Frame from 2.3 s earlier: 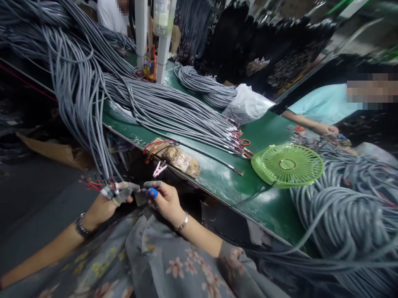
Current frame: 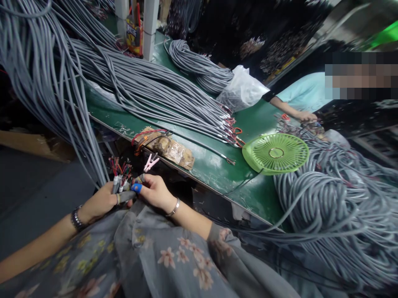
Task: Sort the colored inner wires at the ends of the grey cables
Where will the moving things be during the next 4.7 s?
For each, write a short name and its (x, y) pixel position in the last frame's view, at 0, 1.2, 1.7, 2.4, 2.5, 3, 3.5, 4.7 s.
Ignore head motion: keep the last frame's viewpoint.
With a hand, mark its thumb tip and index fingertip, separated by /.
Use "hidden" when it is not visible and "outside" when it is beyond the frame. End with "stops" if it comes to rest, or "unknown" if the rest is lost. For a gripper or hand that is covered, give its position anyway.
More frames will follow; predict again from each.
bunch of grey cables with colored wire ends: (116, 182) (114, 179) (111, 175) (125, 165) (125, 165) (119, 167) (121, 164) (117, 170)
left hand: (138, 195)/(130, 203) (140, 187)/(133, 197) (139, 185)/(131, 197) (144, 184)/(135, 193) (144, 184)/(135, 194) (143, 186)/(132, 196) (144, 182)/(136, 190) (144, 181)/(136, 194)
right hand: (128, 187)/(136, 188) (129, 179)/(135, 180) (157, 157)/(152, 169) (154, 149)/(143, 160) (154, 149)/(142, 161) (151, 154)/(146, 163) stops

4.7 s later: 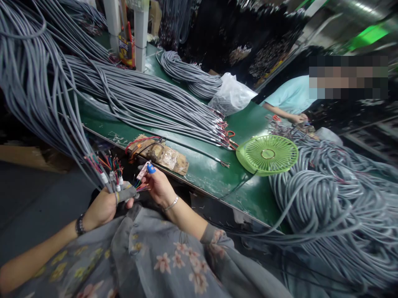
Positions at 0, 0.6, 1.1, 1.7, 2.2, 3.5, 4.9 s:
bunch of grey cables with colored wire ends: (111, 180) (113, 178) (102, 181) (111, 179) hidden (106, 188) (107, 182)
right hand: (145, 162)/(141, 172) (144, 162)/(140, 169) (145, 162)/(140, 170) (145, 158)/(142, 166) (146, 159)/(142, 167) (132, 192)/(134, 190) (148, 162)/(139, 172)

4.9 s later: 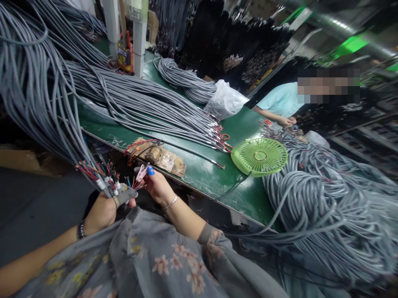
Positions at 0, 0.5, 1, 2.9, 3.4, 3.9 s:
bunch of grey cables with colored wire ends: (106, 185) (110, 186) (109, 192) (109, 185) (107, 189) (102, 191)
right hand: (147, 164)/(138, 174) (146, 161)/(140, 172) (134, 193)/(135, 192) (150, 159)/(138, 171) (132, 188)/(136, 189) (136, 188)/(139, 192)

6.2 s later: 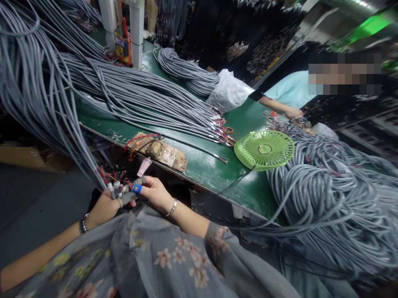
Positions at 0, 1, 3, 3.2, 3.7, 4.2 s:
bunch of grey cables with colored wire ends: (114, 187) (111, 186) hidden (99, 178) (114, 170) (110, 175)
right hand: (129, 189)/(133, 188) (133, 182)/(136, 184) (139, 176)/(144, 180) (147, 163)/(145, 172) (147, 154)/(136, 166) (147, 153)/(137, 166)

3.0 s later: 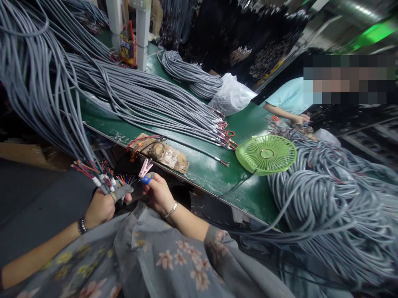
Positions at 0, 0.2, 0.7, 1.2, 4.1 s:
bunch of grey cables with colored wire ends: hidden (102, 178) (116, 170) (113, 175) (111, 183)
right hand: (140, 177)/(145, 181) (149, 164)/(146, 173) (149, 155)/(138, 167) (149, 154)/(139, 167) (134, 184)/(137, 184)

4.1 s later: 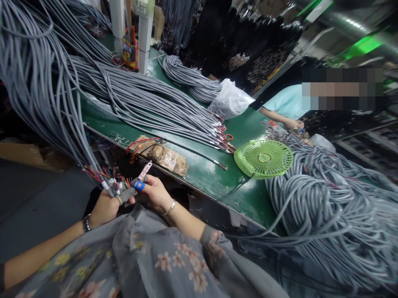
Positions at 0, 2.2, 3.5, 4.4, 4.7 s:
bunch of grey cables with colored wire ends: (110, 185) (108, 180) (112, 178) (113, 187) (115, 198)
left hand: (138, 193)/(133, 200) (136, 187)/(132, 195) (141, 188)/(134, 192) (137, 201)/(136, 190) (139, 208)/(143, 196)
right hand: (133, 185)/(136, 186) (148, 160)/(141, 169) (144, 158)/(140, 168) (130, 193)/(130, 192) (128, 201)/(128, 204)

